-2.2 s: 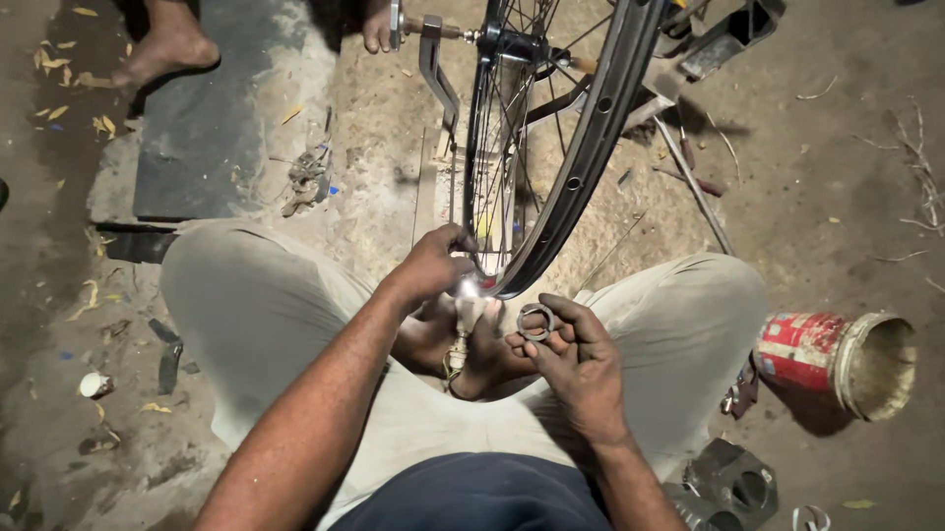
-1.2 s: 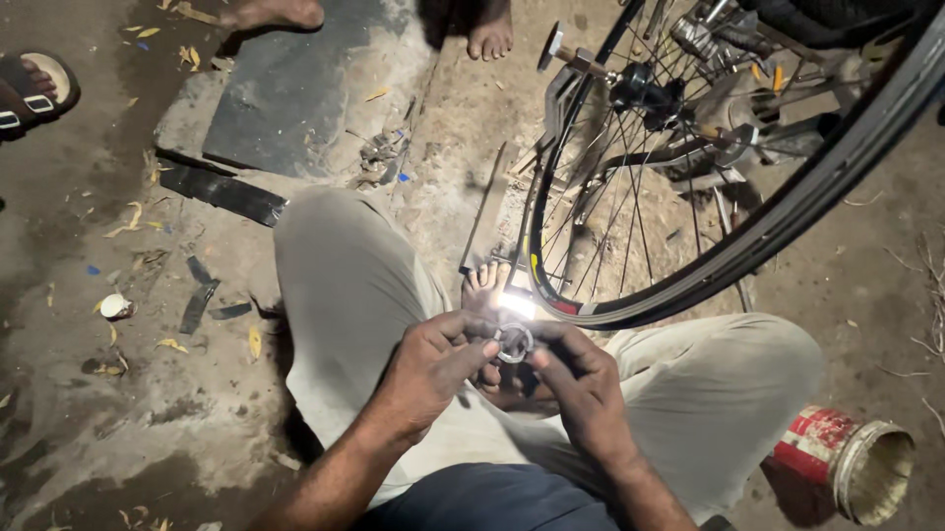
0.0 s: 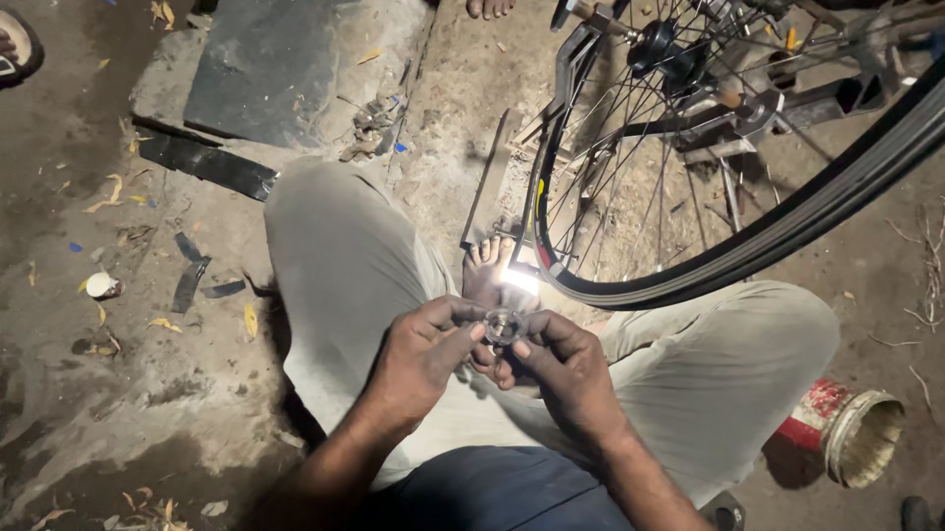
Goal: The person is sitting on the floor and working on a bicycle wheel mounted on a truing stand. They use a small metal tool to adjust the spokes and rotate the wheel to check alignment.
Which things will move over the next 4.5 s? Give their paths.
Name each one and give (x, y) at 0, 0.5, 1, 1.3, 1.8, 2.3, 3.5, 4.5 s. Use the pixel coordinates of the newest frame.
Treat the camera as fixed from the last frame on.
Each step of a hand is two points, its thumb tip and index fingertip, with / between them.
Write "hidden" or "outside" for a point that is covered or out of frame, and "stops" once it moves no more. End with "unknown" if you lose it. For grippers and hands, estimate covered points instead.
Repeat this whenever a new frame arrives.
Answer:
small round metal spoke wrench: (502, 327) (487, 312) (515, 245) (505, 251) (491, 258) (484, 262) hidden hidden
black spoked bicycle wheel: (669, 59) (669, 59) (679, 108) (726, 103) (701, 107) (727, 114) (749, 101) (809, 111)
left hand: (478, 330)/(488, 322) (502, 334)/(490, 296) (520, 271)/(513, 226) (514, 275)/(510, 246) (495, 265)/(483, 239) (494, 278)/(482, 244) (536, 343)/(549, 329) (598, 339)/(614, 303)
right hand: (517, 345)/(508, 338) (504, 340)/(514, 329) (534, 350)/(531, 349) (537, 367)/(558, 342) (517, 379)/(539, 329) (529, 374)/(554, 336) (515, 273)/(521, 289) (514, 274)/(520, 289)

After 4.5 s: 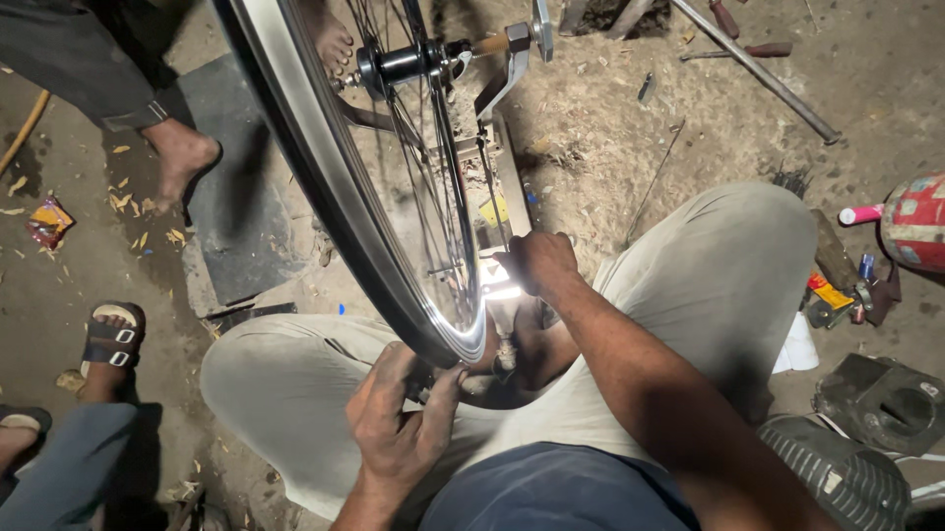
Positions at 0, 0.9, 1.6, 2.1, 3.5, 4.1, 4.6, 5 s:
small round metal spoke wrench: hidden hidden hidden hidden (325, 372) (343, 360) (364, 351) (378, 344)
black spoked bicycle wheel: (402, 63) (400, 66) (403, 66) (392, 60) (434, 40) (429, 48) (420, 58) (414, 62)
left hand: (454, 366)/(428, 339) (455, 361)/(443, 341) (449, 370)/(444, 352) (443, 364)/(435, 332) (320, 369)/(349, 346) (335, 357)/(368, 334) (357, 346)/(389, 329) (373, 337)/(399, 316)
right hand: (495, 257)/(518, 260) (494, 256)/(516, 260) (493, 257)/(517, 261) (483, 271)/(484, 263) (512, 315)/(501, 275) (505, 318)/(496, 283) (495, 320)/(487, 288) (484, 331)/(472, 294)

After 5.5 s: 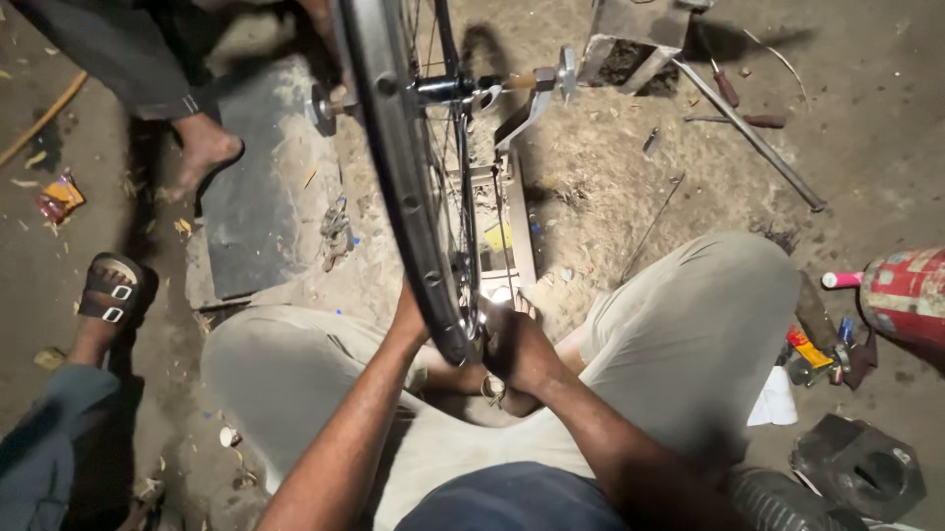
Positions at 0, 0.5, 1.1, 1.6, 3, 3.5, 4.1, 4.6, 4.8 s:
small round metal spoke wrench: (435, 294) (455, 272) (460, 279) hidden hidden hidden hidden hidden hidden
black spoked bicycle wheel: (436, 90) (435, 88) (441, 90) (457, 109) (450, 106) (448, 90) (444, 95) (435, 97) (427, 91)
left hand: (460, 284)/(458, 272) (474, 275)/(469, 262) (465, 283)/(469, 259) (465, 270)/(477, 267) (476, 292)/(464, 285) (482, 275)/(471, 265) (477, 281)/(467, 273) (473, 282)/(463, 259) (464, 275)/(455, 261)
right hand: (488, 338)/(474, 297) (486, 325)/(482, 310) (489, 323)/(489, 310) (490, 347)/(489, 328) (493, 355)/(500, 342) (581, 430)/(581, 400) (581, 425)/(591, 379) (469, 339)/(484, 288) (377, 353)/(381, 305)

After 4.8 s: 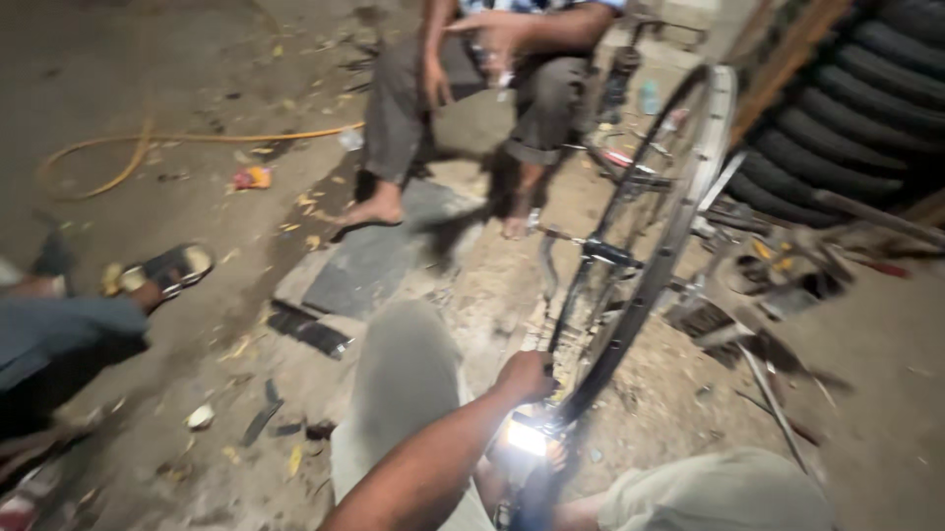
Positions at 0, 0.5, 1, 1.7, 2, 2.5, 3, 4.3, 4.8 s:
left hand: (551, 384)/(548, 371) (558, 388)/(549, 380) (562, 382)/(563, 373) (550, 412)/(570, 403) (545, 394)/(557, 376) (567, 381)/(559, 369) (542, 363)/(540, 358) (570, 384)/(569, 368) (563, 390)/(564, 391)
right hand: (617, 332)/(628, 312) (614, 441)/(626, 426) (548, 447)/(553, 443) (569, 456)/(571, 446) (554, 455)/(558, 439) (557, 439)/(557, 437) (563, 437)/(563, 432) stops

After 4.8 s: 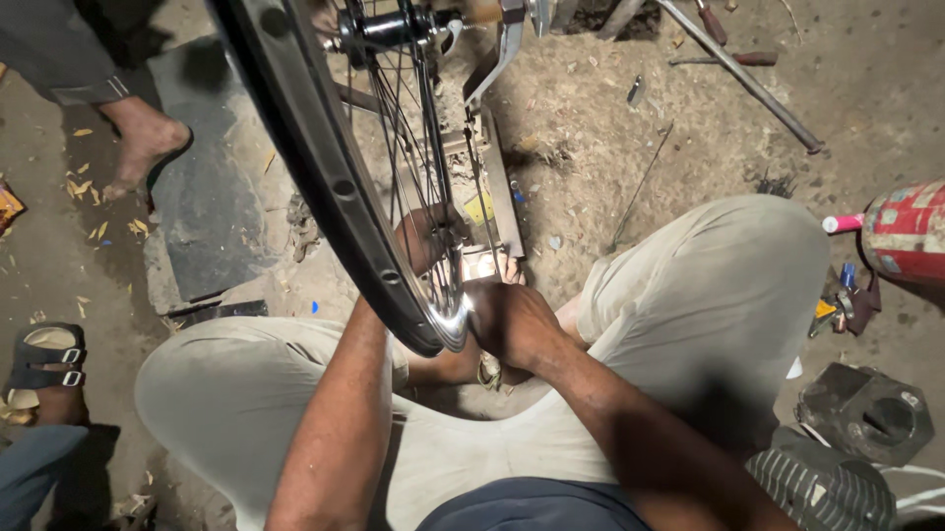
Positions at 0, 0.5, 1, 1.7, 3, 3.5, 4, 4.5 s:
left hand: (459, 235)/(462, 232) (438, 231)/(437, 221) (428, 230)/(433, 224) (437, 224)/(429, 214) (417, 218)/(427, 211) (439, 235)/(432, 212) (423, 243)/(425, 219) (419, 229)/(436, 229)
right hand: (473, 311)/(468, 306) (474, 316)/(472, 306) (474, 318)/(474, 314) (476, 318)/(479, 322) (474, 324)/(476, 326) (478, 331)/(478, 329) (470, 327)/(472, 321) (476, 320)/(481, 323)

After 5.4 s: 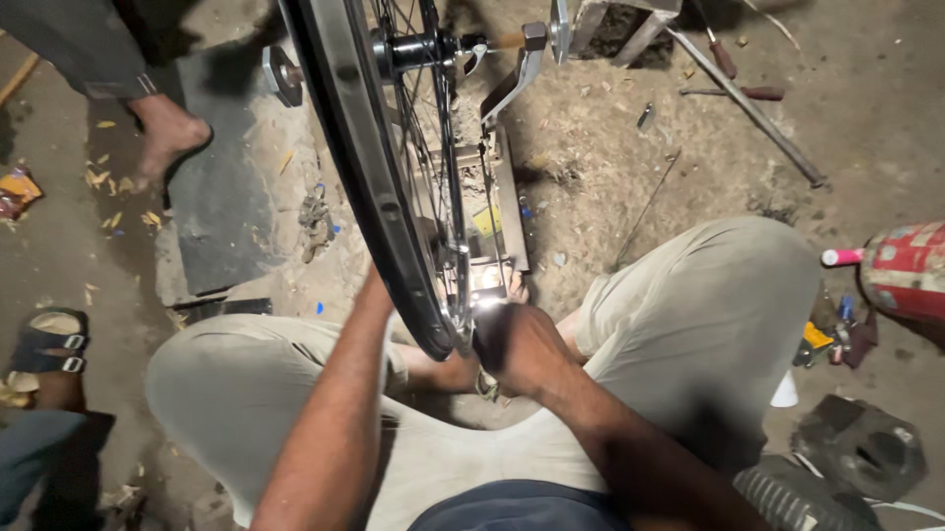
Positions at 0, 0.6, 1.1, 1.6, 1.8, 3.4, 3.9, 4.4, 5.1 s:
black spoked bicycle wheel: (411, 52) (418, 62) (412, 64) (413, 64) (409, 78) (413, 66) (426, 71) (423, 74) (396, 60)
left hand: (433, 232)/(440, 229) (411, 263)/(407, 254) (449, 263)/(450, 248) (452, 270)/(447, 249) (459, 274)/(462, 262) (433, 232)/(452, 242) (459, 266)/(452, 255) (456, 263)/(472, 250) (435, 236)/(440, 231)

